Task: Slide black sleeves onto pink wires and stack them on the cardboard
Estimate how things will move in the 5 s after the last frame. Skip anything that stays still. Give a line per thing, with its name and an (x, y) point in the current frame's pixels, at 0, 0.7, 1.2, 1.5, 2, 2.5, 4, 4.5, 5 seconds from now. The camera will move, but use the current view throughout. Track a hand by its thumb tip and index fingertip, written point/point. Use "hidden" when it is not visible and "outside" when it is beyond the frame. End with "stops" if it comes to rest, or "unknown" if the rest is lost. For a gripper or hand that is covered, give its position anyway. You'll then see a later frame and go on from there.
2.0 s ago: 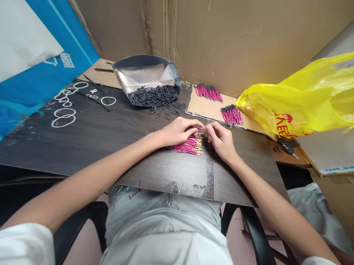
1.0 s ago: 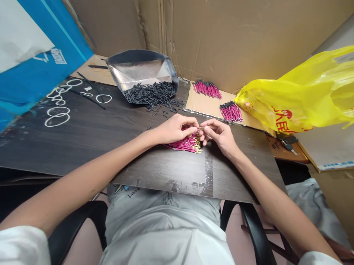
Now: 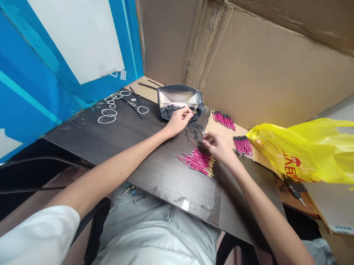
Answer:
small bunch of pink wires: (191, 112) (193, 122) (203, 139) (204, 140) (205, 141) stops
left hand: (193, 115)/(191, 119) (196, 124)/(195, 128) (203, 140)/(199, 144) (204, 142)/(200, 145) (205, 143)/(201, 147) (203, 143)/(200, 146) (206, 144)/(202, 147) stops
right hand: (203, 142)/(202, 141) (201, 134)/(200, 135) (211, 146)/(210, 148) (213, 145)/(211, 145) (211, 146)/(209, 147) (211, 145)/(209, 147) (214, 145)/(209, 144) stops

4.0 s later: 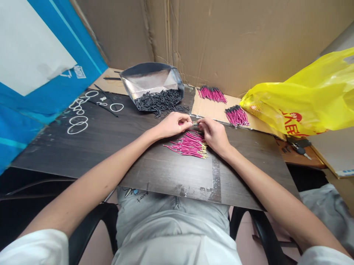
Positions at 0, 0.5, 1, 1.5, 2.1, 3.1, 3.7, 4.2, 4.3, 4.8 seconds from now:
small bunch of pink wires: (193, 124) (193, 124) (193, 125) (194, 124) (194, 123) (194, 126) (178, 104) (181, 114) (184, 120) (189, 124)
left hand: (192, 126)/(190, 130) (193, 126)/(190, 130) (193, 126)/(190, 130) (194, 126)/(190, 130) (193, 126)/(190, 130) (193, 128)/(192, 131) (182, 104)/(180, 109) (186, 117)/(183, 121) (188, 123)/(185, 127) (190, 126)/(186, 130)
right hand: (202, 124)/(197, 125) (202, 125)/(197, 122) (202, 125)/(197, 123) (202, 125)/(196, 119) (202, 125)/(197, 124) (202, 127)/(195, 119) (198, 116)/(196, 117) (196, 122)/(197, 124) (199, 125)/(200, 126) (207, 129)/(202, 128)

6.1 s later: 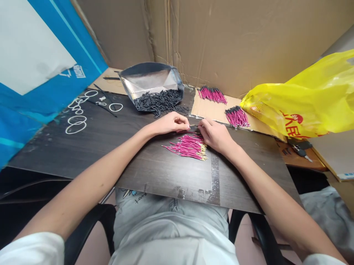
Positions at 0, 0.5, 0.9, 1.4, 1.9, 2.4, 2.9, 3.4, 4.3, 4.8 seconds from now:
small bunch of pink wires: (190, 127) (190, 127) (190, 128) (191, 126) (191, 126) (190, 126) (192, 125) (193, 128) (195, 124) (196, 122)
left hand: (191, 130)/(187, 133) (191, 131)/(187, 134) (192, 131)/(188, 135) (193, 129)/(188, 132) (194, 128)/(188, 131) (193, 128)/(187, 131) (195, 128)/(190, 130) (195, 130)/(190, 133) (197, 125)/(191, 130) (194, 124)/(192, 128)
right hand: (200, 128)/(199, 129) (200, 127)/(199, 128) (198, 128)/(197, 129) (199, 126)/(197, 129) (199, 126)/(197, 129) (198, 126)/(196, 132) (198, 123)/(197, 130) (198, 123)/(196, 129) (199, 123)/(198, 124) (203, 121)/(202, 122)

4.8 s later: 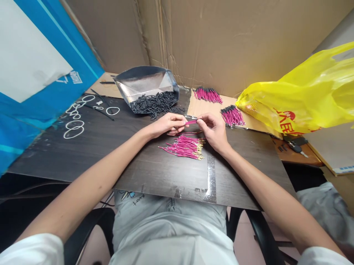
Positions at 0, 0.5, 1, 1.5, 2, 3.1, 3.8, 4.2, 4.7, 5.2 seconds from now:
small bunch of pink wires: (191, 122) (190, 127) (191, 126) (192, 122) (196, 118) (213, 93) hidden hidden hidden hidden
black sleeve: hidden hidden hidden (202, 118) (204, 111) hidden hidden hidden hidden hidden
small bunch of pink wires: hidden hidden hidden hidden hidden (186, 134) (186, 134) (186, 134) (194, 132) (195, 134)
left hand: (189, 124)/(188, 128) (187, 130)/(184, 133) (188, 132)/(180, 135) (189, 129)/(182, 132) (196, 127)/(190, 132) (183, 116)/(184, 121) (164, 103)/(167, 109) (175, 120)/(177, 122) (189, 134)/(191, 134) (189, 132)/(191, 134)
right hand: (198, 121)/(197, 122) (195, 124)/(197, 125) (198, 123)/(199, 125) (198, 123)/(200, 116) (192, 122)/(191, 126) (214, 92)/(213, 92) (202, 93)/(205, 94) (198, 129)/(194, 130) (206, 135)/(200, 135) (202, 135)/(201, 137)

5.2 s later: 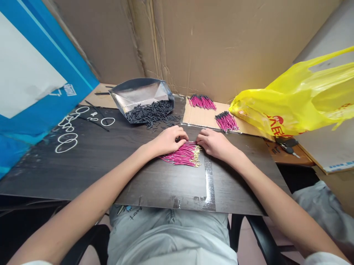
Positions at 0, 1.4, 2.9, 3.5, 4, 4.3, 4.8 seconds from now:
left hand: (186, 140)/(188, 142) (190, 138)/(187, 141) (191, 139)/(191, 142) (193, 137)/(191, 142) (193, 140)/(191, 145) stops
right hand: (199, 142)/(198, 144) (195, 140)/(195, 141) (193, 136)/(194, 138) (193, 135)/(195, 137) (195, 136)/(194, 138) (195, 136)/(194, 139) (196, 136)/(193, 137)

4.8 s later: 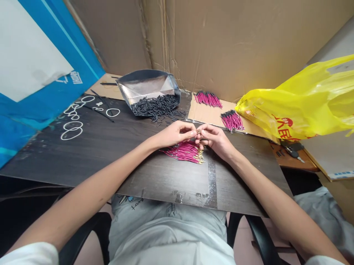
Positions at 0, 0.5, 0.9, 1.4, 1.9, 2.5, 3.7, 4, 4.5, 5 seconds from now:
small bunch of pink wires: (197, 132) (198, 133) (198, 133) (198, 134) (164, 100) (173, 115) (183, 129) stops
left hand: (200, 135)/(195, 141) (199, 137)/(195, 142) (201, 136)/(195, 140) (199, 138)/(196, 143) (166, 103)/(167, 108) (177, 117)/(175, 124) (184, 132)/(182, 136) stops
right hand: (202, 132)/(198, 132) (200, 135)/(198, 134) (199, 133)/(199, 132) (200, 132)/(199, 134) (193, 127)/(191, 127) (189, 125)/(187, 125) (191, 130)/(190, 128) stops

